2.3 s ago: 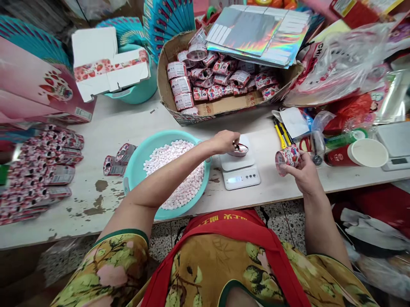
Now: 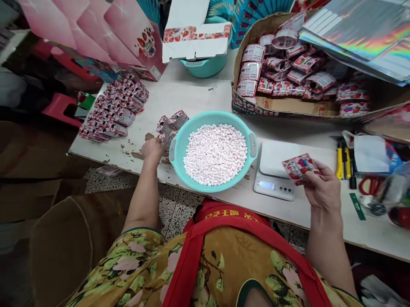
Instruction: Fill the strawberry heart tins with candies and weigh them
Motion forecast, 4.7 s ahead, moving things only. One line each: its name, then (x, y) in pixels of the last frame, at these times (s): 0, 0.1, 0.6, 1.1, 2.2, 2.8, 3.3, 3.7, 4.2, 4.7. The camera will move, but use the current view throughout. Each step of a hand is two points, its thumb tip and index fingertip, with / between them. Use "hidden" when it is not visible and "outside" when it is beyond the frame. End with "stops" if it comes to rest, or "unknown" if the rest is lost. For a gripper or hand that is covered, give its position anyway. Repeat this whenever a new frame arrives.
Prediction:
strawberry heart tin: (299, 167) (294, 165) (254, 155) (222, 149) (220, 148) (222, 148) (225, 147) (227, 144) (227, 146) (230, 145)
left hand: (165, 143)/(161, 144) (163, 136)/(161, 138) (229, 151)/(221, 147) (203, 123)/(211, 127) (215, 108)/(215, 124) (222, 108)/(223, 124) (223, 108)/(224, 125) (232, 139)/(228, 139) (204, 121)/(206, 134) (197, 110)/(205, 125)
right hand: (303, 172)/(312, 163) (292, 167)/(301, 156) (250, 154)/(256, 142) (218, 154)/(218, 144) (216, 154)/(218, 148) (217, 156)/(221, 152) (217, 155)/(219, 146) (221, 153)/(222, 144) (222, 151)/(226, 137) (225, 152)/(230, 140)

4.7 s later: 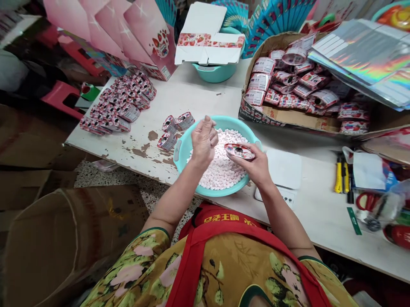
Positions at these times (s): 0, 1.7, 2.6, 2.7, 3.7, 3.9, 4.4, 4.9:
strawberry heart tin: (240, 152) hidden (286, 165) (286, 165) (286, 165) (286, 165) (289, 166) (280, 138)
strawberry heart tin: hidden (268, 139) (231, 148) (231, 148) (234, 151) (234, 151) (322, 177) (292, 168)
left hand: (210, 114)/(214, 129) (211, 127)/(214, 136) (228, 116)/(223, 129) (230, 117)/(224, 127) (239, 117)/(232, 129) (226, 110)/(223, 123) (279, 165)/(280, 165) (270, 146)/(268, 148)
right hand: (232, 157)/(237, 146) (263, 145)/(265, 127) (222, 154)/(223, 145) (222, 154)/(223, 144) (225, 156)/(227, 151) (225, 156)/(227, 146) (313, 178)/(323, 168) (286, 169)/(295, 161)

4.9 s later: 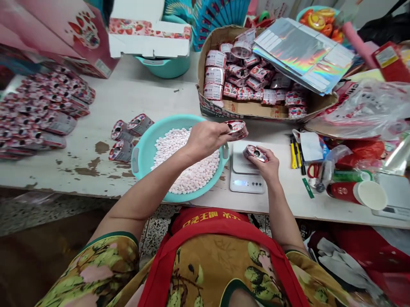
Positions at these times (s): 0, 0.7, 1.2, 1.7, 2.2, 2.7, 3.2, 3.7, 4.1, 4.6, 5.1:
strawberry heart tin: (236, 130) (203, 140) (231, 160) (274, 169) (255, 156) (255, 156) (244, 147) (232, 136) (218, 140) (213, 141) (209, 143)
strawberry heart tin: (256, 154) (253, 152) (253, 152) (261, 139) (160, 112) (155, 115) stops
left hand: (231, 138)/(229, 140) (192, 128)/(203, 137) (202, 142)/(202, 144) (262, 143)/(261, 139) (170, 114)/(158, 110) (177, 103)/(170, 93) (259, 168)/(268, 162) (231, 119)/(232, 126) (196, 131)/(201, 125) (190, 129)/(186, 133) (200, 142)/(200, 143)
right hand: (251, 157)/(258, 148) (198, 154)/(207, 142) (224, 170)/(232, 154) (263, 173)/(275, 164) (268, 158)/(276, 149) (288, 163)/(292, 160) (294, 119)/(301, 115) (237, 136)/(241, 126) (214, 149)/(223, 135) (208, 150)/(218, 137) (202, 154)/(211, 140)

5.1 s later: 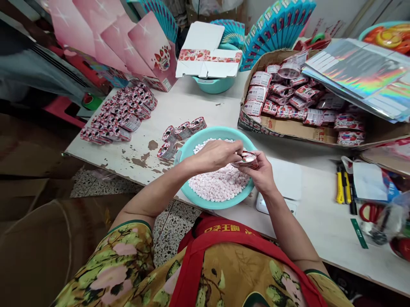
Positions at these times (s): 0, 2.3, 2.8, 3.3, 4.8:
strawberry heart tin: (245, 159) (177, 140) stops
strawberry heart tin: hidden (249, 158) (252, 147) (241, 162) (228, 158)
left hand: (238, 157)/(237, 157) (215, 151)/(217, 156) unknown
right hand: (238, 169)/(247, 156) (241, 159)/(247, 148) (250, 150)/(261, 137) (231, 164)/(236, 151) (219, 167)/(221, 158)

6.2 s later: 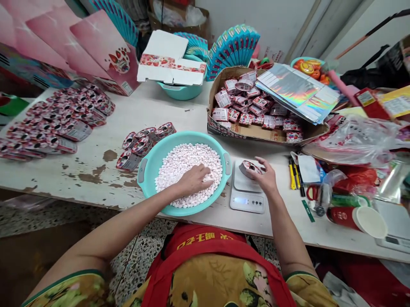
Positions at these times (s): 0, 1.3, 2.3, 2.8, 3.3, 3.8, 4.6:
strawberry heart tin: hidden (231, 146) (195, 160) (200, 169) (199, 164) (201, 162) (204, 162)
left hand: (213, 180)/(210, 175) (178, 150)/(178, 157) (184, 148)/(184, 152) (176, 132)/(180, 147) (189, 134)/(187, 148) (192, 128)/(192, 146) (196, 127)/(198, 143)

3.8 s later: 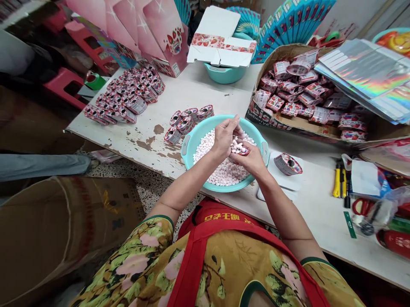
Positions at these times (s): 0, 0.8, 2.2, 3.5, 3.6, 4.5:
strawberry heart tin: (288, 165) (288, 165) (294, 169) (219, 112) stops
strawberry heart tin: (240, 149) (243, 149) (329, 194) (289, 169) stops
strawberry heart tin: hidden hidden hidden (287, 109) (290, 106) (352, 200)
left hand: (242, 113)/(237, 130) (248, 111)/(244, 128) (294, 164)/(289, 163) (230, 131)/(226, 132) (234, 144)/(231, 144) (283, 164)/(286, 166)
right hand: (229, 155)/(231, 148) (232, 153)/(234, 147) (326, 192)/(334, 186) (290, 109)/(297, 108) (290, 110)/(296, 109) (347, 204)/(368, 198)

